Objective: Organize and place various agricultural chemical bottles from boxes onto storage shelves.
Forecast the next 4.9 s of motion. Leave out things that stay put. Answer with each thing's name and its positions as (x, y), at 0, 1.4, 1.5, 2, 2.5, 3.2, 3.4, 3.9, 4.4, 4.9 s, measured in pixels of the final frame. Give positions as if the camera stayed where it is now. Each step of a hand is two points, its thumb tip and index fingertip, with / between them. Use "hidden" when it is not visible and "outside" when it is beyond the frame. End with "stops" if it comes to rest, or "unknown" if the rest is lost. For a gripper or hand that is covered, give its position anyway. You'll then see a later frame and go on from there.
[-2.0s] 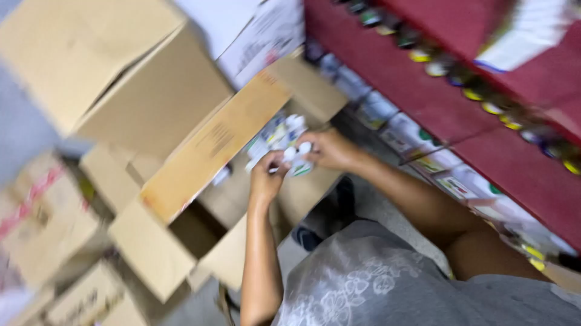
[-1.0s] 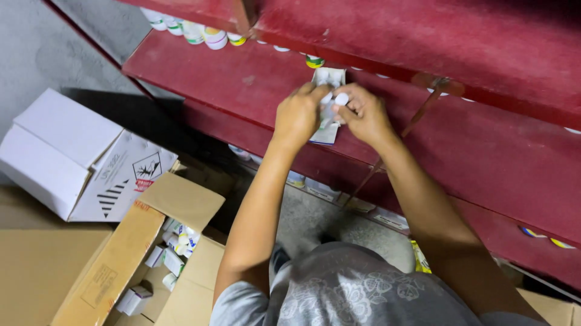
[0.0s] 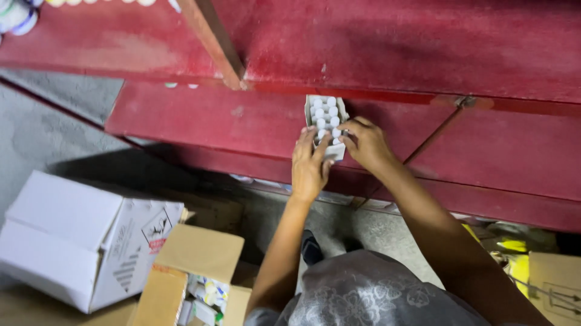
white carton with blue stripe: (325, 127) (259, 238) (243, 237) (208, 86) (200, 23) outside outside outside hidden hidden
left hand: (330, 162)/(328, 133) (296, 280)/(239, 272) (286, 282)/(215, 277) (241, 115)/(143, 76) (144, 79)/(126, 53) (191, 21)/outside (191, 13)/outside (201, 13)/(193, 0) (149, 198)/(145, 196) (171, 312)/(160, 311)
right hand: (339, 137)/(339, 128) (291, 285)/(290, 220) (280, 285)/(281, 217) (227, 115)/(224, 50) (218, 45)/outside (201, 14)/outside (209, 9)/outside (223, 11)/outside (162, 163)/(177, 155) outside

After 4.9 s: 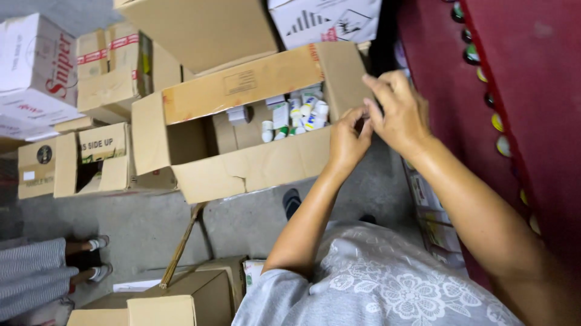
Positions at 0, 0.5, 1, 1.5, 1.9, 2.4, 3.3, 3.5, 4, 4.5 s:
small bottle with blue-yellow label: hidden hidden hidden hidden hidden (313, 141) (369, 30) outside outside outside
left hand: (368, 120)/(367, 109) (260, 114)/(258, 103) (264, 138)/(263, 130) (290, 143)/(290, 141) (313, 137)/(313, 133) (293, 155)/(294, 141) (320, 31)/(352, 31) outside outside outside
right hand: (367, 100)/(367, 78) (256, 105)/(250, 91) (309, 134)/(303, 134) (310, 123)/(307, 125) (315, 123)/(314, 121) (314, 136)/(310, 128) (336, 43)/(343, 11) outside outside outside

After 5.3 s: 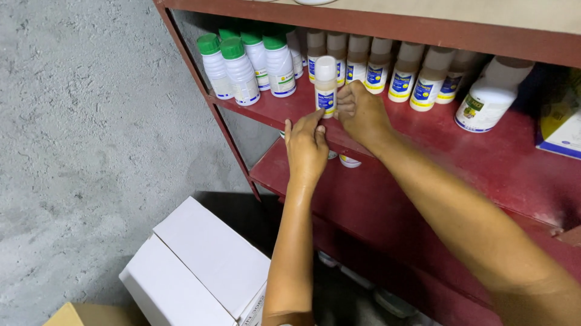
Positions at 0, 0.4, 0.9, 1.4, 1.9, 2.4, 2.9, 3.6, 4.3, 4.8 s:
small bottle with blue-yellow label: (326, 88) (337, 94) stops
small bottle with blue-yellow label: hidden hidden hidden hidden hidden hidden hidden outside outside (523, 213)
left hand: (321, 127)/(323, 110) (326, 134)/(327, 117) (343, 159)/(343, 145) outside/(347, 319) outside outside outside outside outside/(422, 319) (463, 230)/(458, 193)
right hand: (339, 109)/(341, 96) (337, 129)/(328, 111) (364, 157)/(352, 135) outside/(352, 319) outside outside outside outside outside (561, 284)/outside

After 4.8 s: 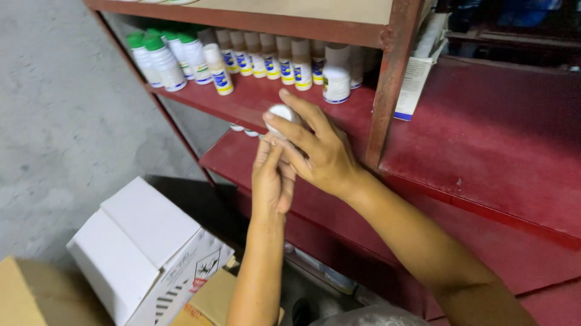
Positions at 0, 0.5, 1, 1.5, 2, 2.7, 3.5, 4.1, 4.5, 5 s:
small bottle with blue-yellow label: (219, 70) (219, 70) (219, 70) (203, 56) (200, 55) (206, 60) hidden hidden hidden hidden
small bottle with blue-yellow label: (281, 123) (245, 87) (230, 73) (236, 68) (239, 69) (241, 68) hidden hidden hidden hidden
left hand: (277, 143)/(281, 126) (260, 115)/(252, 96) (241, 95)/(215, 73) (249, 93)/(234, 74) (246, 95)/(227, 73) (246, 93)/(231, 75) (228, 250)/(211, 239) outside outside outside
right hand: (277, 145)/(270, 120) (255, 106)/(251, 69) (250, 88)/(245, 55) (252, 90)/(248, 52) (255, 98)/(266, 59) (254, 97)/(264, 66) (239, 237)/(237, 203) outside outside outside

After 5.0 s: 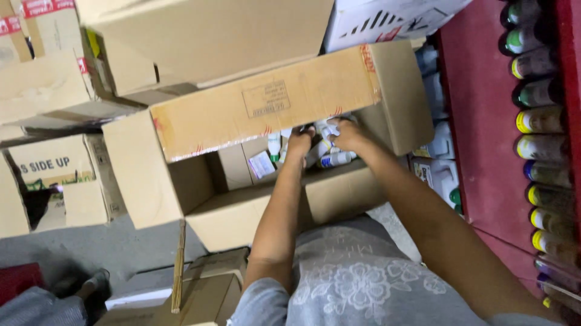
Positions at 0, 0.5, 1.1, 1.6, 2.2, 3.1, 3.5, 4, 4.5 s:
small bottle with blue-yellow label: hidden hidden (310, 142) (320, 121) (433, 128) outside outside outside outside
left hand: (312, 128)/(306, 122) (316, 108)/(308, 107) (305, 133)/(302, 128) (315, 151)/(314, 127) (392, 164)/(420, 113) outside outside outside outside
right hand: (328, 138)/(330, 122) (333, 113)/(323, 111) (309, 144)/(311, 135) (321, 148)/(331, 116) (454, 130)/(481, 79) unknown

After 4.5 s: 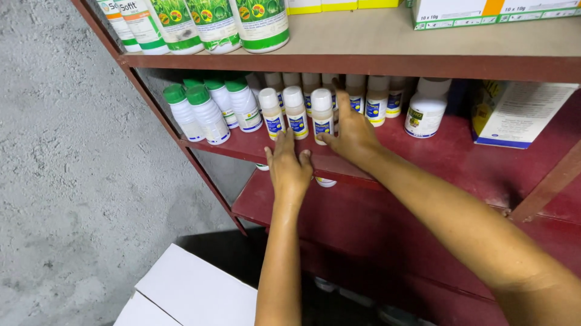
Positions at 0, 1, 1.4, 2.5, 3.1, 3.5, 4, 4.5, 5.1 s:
small bottle with blue-yellow label: (272, 114) (276, 114) (278, 112) (278, 106) (283, 104) (283, 104) (283, 104) hidden hidden
small bottle with blue-yellow label: (295, 112) (295, 112) (295, 112) (295, 112) (300, 109) (303, 114) (309, 106) hidden hidden
small bottle with blue-yellow label: (322, 117) (322, 115) (319, 114) (326, 107) (325, 109) (325, 115) (332, 108) hidden hidden
left hand: (307, 153)/(289, 129) (289, 127)/(269, 115) (290, 125)/(275, 118) (287, 124)/(272, 122) (306, 133)/(293, 122) (307, 137)/(293, 130) (334, 209)/(325, 205) outside outside
right hand: (319, 139)/(337, 87) (304, 130)/(308, 112) (301, 126)/(305, 110) (311, 130)/(329, 105) (321, 133)/(325, 112) (323, 138)/(332, 116) (346, 204)/(350, 177) outside outside

